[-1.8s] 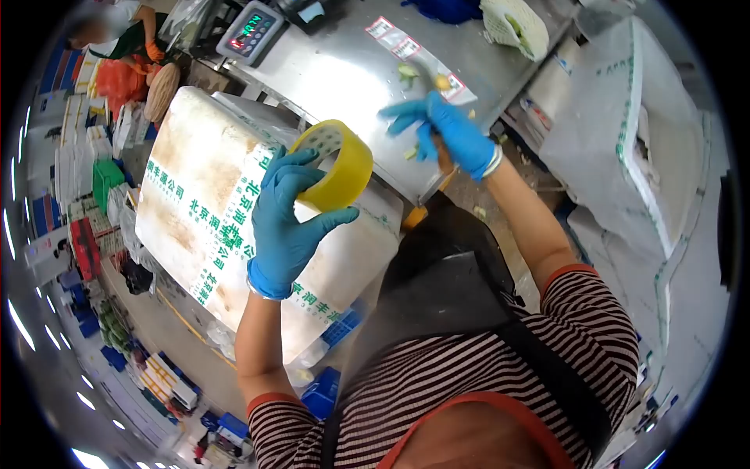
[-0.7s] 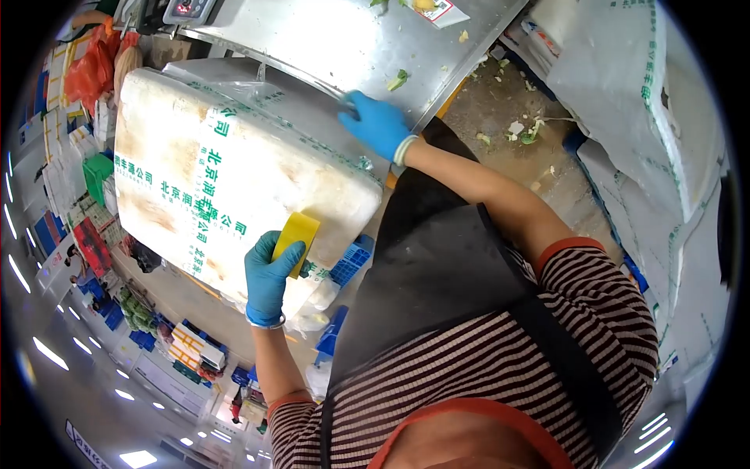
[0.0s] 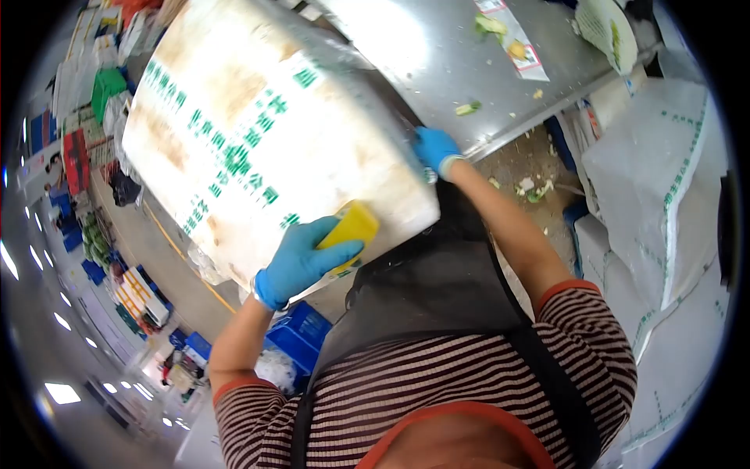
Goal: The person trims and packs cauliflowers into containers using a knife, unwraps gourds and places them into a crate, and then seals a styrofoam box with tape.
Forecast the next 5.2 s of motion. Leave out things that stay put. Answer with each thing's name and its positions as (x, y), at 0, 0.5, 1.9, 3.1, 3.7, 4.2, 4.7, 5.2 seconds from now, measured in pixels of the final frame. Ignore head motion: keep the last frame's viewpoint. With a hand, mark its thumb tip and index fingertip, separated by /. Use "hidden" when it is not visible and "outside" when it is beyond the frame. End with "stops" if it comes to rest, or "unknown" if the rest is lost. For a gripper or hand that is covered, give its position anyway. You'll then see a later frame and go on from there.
yellow tape roll: (349, 234) (229, 307) hidden (157, 250) (134, 100) (168, 77) (166, 76) (156, 74)
white styrofoam box with green lettering: (272, 141) (322, 156) (322, 156) (322, 156) (322, 156) (314, 115) (306, 118) (286, 117)
small wooden-handled knife: (410, 127) (381, 318) hidden hidden hidden hidden hidden outside
left hand: (355, 248)/(352, 241) (233, 309)/(239, 302) (276, 243)/(281, 237) (141, 254)/(150, 215) (130, 105)/(144, 100) (159, 89)/(172, 71) (152, 87)/(166, 74) (143, 82)/(159, 81)
right hand: (416, 142)/(416, 135) (359, 298)/(375, 267) (304, 246)/(308, 243) (148, 221)/(139, 220) outside (306, 6)/(316, 5) (271, 1)/(279, 2) outside

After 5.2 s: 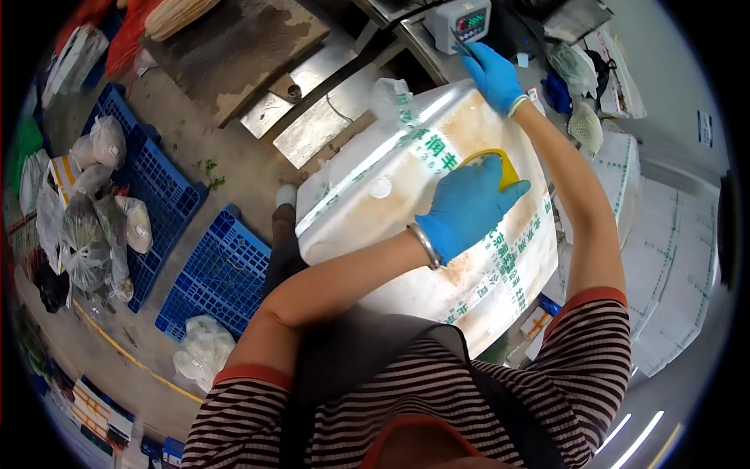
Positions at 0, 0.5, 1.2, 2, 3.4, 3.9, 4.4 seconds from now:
yellow tape roll: (490, 174) (268, 307) (278, 275) (287, 248) (540, 283) (538, 252) (537, 249)
white styrofoam box with green lettering: (434, 211) (439, 222) (435, 218) (435, 218) (435, 218) (445, 212) (465, 219)
small wooden-handled knife: (464, 48) (467, 48) (388, 140) (305, 252) hidden hidden hidden
left hand: (519, 192)/(493, 187) (290, 302)/(285, 303) (314, 260)/(316, 243) (299, 236)/(300, 235) (557, 289)/(547, 268) (546, 266)/(536, 262) (544, 267)/(533, 259)
right hand: (467, 59)/(465, 43) (468, 57)/(467, 42) (284, 271)/(269, 252) (305, 255)/(303, 243) (574, 242)/(576, 236) (496, 166)/(493, 163) (507, 168)/(494, 166)

